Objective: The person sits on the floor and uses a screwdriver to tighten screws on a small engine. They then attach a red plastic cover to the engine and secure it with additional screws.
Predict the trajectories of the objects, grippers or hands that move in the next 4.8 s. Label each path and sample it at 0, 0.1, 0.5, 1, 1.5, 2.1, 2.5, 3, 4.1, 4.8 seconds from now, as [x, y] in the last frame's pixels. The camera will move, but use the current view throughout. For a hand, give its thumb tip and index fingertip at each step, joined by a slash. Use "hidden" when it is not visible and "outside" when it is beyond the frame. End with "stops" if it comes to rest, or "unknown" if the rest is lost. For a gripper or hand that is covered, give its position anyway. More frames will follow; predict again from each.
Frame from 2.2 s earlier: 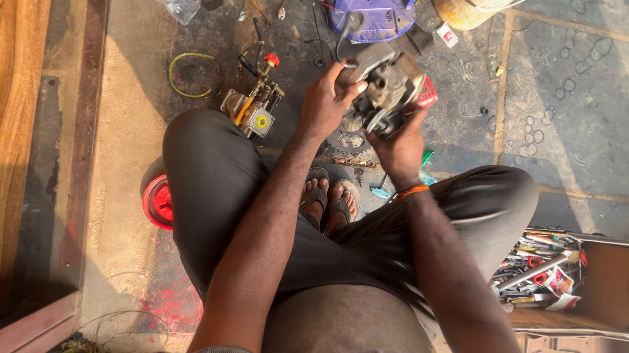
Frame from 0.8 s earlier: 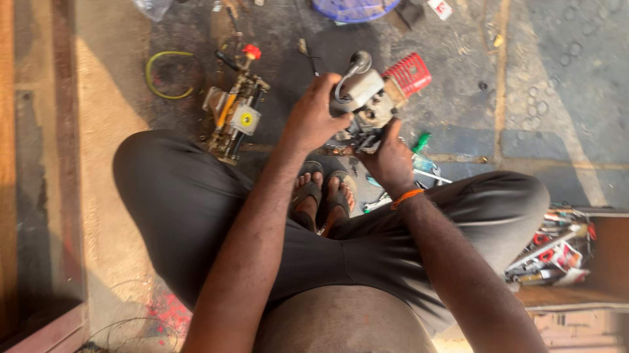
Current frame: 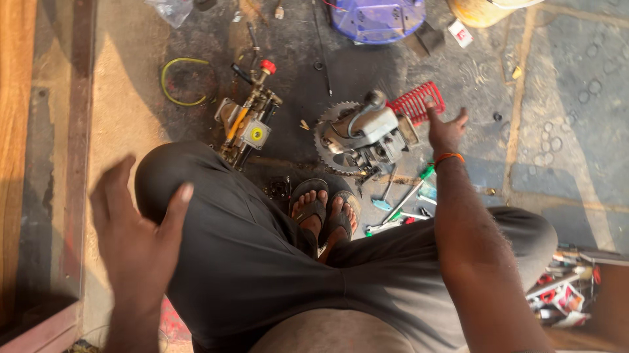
small grey metal engine: [371, 137] [371, 137] [371, 137] [371, 137] [371, 137] [371, 137] [359, 141] [362, 141] [354, 135] [356, 150]
red plastic engine cover: [418, 102] [418, 102] [467, 99] [448, 212] [400, 230] [455, 174] [406, 143] [401, 138] [388, 135] [386, 134]
left hand: [190, 185]/[131, 157] [184, 200]/[133, 173] [181, 185]/[134, 163] [406, 214]/[413, 195] [393, 206]/[389, 210] [390, 180]/[373, 160] [388, 190]/[380, 177] [391, 195]/[380, 182] [384, 188]/[378, 182] [359, 146]/[344, 108]
right hand: [425, 101]/[467, 104] [423, 93]/[457, 92] [508, 78]/[496, 87] [466, 167]/[442, 157] [423, 230]/[435, 173] [433, 201]/[498, 134] [390, 177]/[440, 105] [384, 175]/[431, 104] [375, 169]/[419, 101] [370, 170]/[414, 105]

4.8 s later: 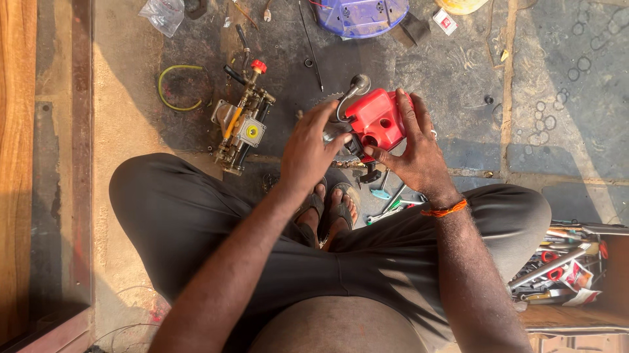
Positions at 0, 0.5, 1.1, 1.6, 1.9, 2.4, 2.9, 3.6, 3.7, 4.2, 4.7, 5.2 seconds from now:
small grey metal engine: [349, 137] [347, 136] [348, 134] [354, 137] [349, 132] [353, 134] [354, 138] [353, 124] [354, 120] stops
red plastic engine cover: [376, 121] [377, 120] [379, 120] [389, 123] [382, 120] [386, 121] [386, 127] [372, 143] [371, 149] [375, 178] [387, 188] [372, 165]
left hand: [352, 135]/[334, 99] [351, 138]/[340, 105] [353, 135]/[342, 102] [353, 140]/[347, 106] [353, 137]/[348, 105] [356, 138]/[346, 104] [356, 139]/[346, 106] [355, 139]/[345, 116] [353, 143]/[344, 118] [343, 172]/[337, 154] [349, 186]/[341, 169] [344, 149]/[332, 127]

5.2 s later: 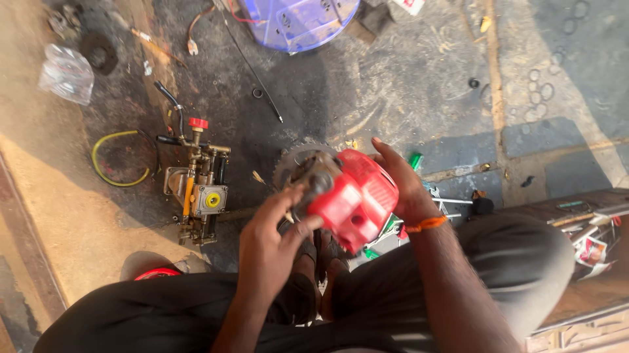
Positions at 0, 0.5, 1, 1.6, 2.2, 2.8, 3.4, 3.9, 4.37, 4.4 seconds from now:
small grey metal engine: [319, 188] [303, 166] [299, 151] [319, 173] [337, 186] [343, 193] [337, 193] [332, 194] stops
red plastic engine cover: [356, 201] [317, 136] [312, 114] [341, 131] [363, 160] [366, 163] [360, 165] [352, 173] stops
left hand: [316, 220]/[299, 189] [269, 146]/[271, 134] [253, 117]/[260, 117] [296, 144]/[294, 130] [330, 165]/[324, 150] [332, 172]/[326, 154] [339, 176]/[324, 146] [345, 179]/[325, 143] [350, 176]/[336, 140] [350, 177]/[336, 141]
right hand: [374, 140]/[350, 156] [369, 131]/[355, 134] [364, 136]/[352, 130] [385, 139]/[381, 119] [335, 180]/[367, 130] [344, 183]/[371, 129] [368, 156]/[367, 122] [354, 144]/[363, 138] [369, 123]/[362, 144] [370, 122]/[362, 143]

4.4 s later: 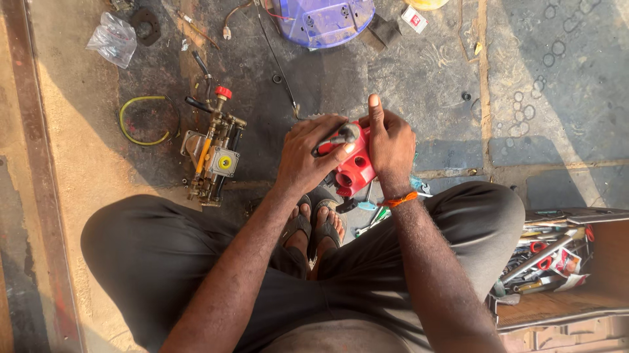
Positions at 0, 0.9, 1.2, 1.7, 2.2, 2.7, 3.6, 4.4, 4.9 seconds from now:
small grey metal engine: [334, 171] [332, 162] [332, 165] [332, 159] [332, 151] [331, 149] [340, 152] [336, 157] [335, 156]
red plastic engine cover: [354, 158] [353, 147] [356, 147] [354, 142] [356, 131] [363, 129] [373, 134] [367, 139] [360, 136]
left hand: [352, 149]/[343, 121] [343, 133]/[334, 113] [341, 135]/[333, 115] [342, 130]/[333, 111] [318, 125]/[315, 117] [322, 128]/[323, 116] [329, 130]/[327, 124] [341, 155]/[334, 121] [335, 154]/[331, 121]
right hand: [375, 102]/[365, 127] [400, 97]/[398, 77] [543, 124]/[526, 74] [386, 97]/[404, 77] [384, 120]/[393, 110] [391, 85]/[408, 52] outside [556, 96]/[556, 12] [382, 90]/[379, 87]

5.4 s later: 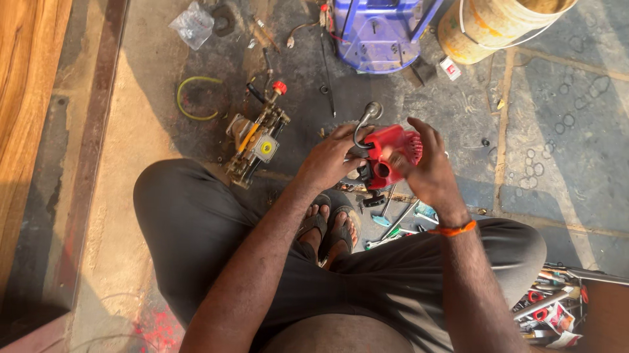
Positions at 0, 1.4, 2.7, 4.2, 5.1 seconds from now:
left hand: [363, 164]/[371, 127] [359, 163]/[357, 127] [230, 228]/[249, 228] [211, 250]/[239, 253] [312, 103]/[309, 108]
right hand: [387, 153]/[414, 118] [424, 109]/[434, 99] [524, 220]/[490, 203] [546, 190]/[519, 190] [359, 216]/[368, 209]

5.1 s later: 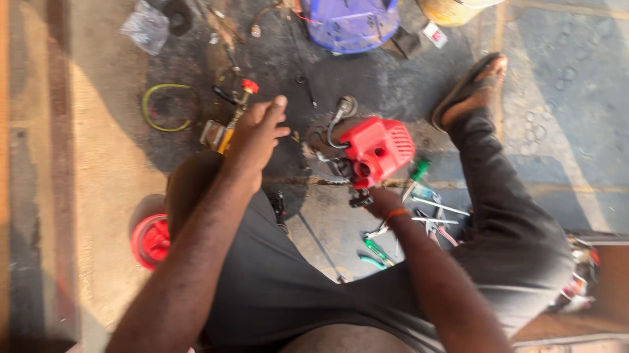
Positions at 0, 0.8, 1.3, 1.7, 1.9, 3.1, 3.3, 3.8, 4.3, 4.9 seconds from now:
small grey metal engine: [348, 163] [350, 151] [339, 139] [340, 141] [340, 141] [337, 140] [335, 135] [330, 136] [329, 131] [339, 134]
red plastic engine cover: [378, 149] [379, 144] [358, 110] [358, 107] [358, 106] [339, 101] [336, 96] [330, 95] [331, 92] [341, 90]
small metal screw: hidden hidden [394, 134] [372, 136] [371, 137] hidden hidden hidden hidden [375, 129]
left hand: [283, 102]/[282, 105] [382, 184]/[392, 124] [354, 130]/[355, 67] [357, 122]/[343, 64] [355, 122]/[343, 63] [352, 151]/[355, 75] [340, 161]/[353, 68] [336, 162]/[352, 80] [336, 163]/[359, 87] [343, 160]/[370, 86]
right hand: [355, 205]/[364, 196] [367, 176]/[369, 178] [405, 139]/[401, 134] [375, 142]/[374, 139] [375, 141]/[374, 138] [361, 135]/[356, 143] [361, 126]/[357, 136] [361, 124]/[360, 136] [361, 128]/[353, 132] [383, 131]/[378, 125]

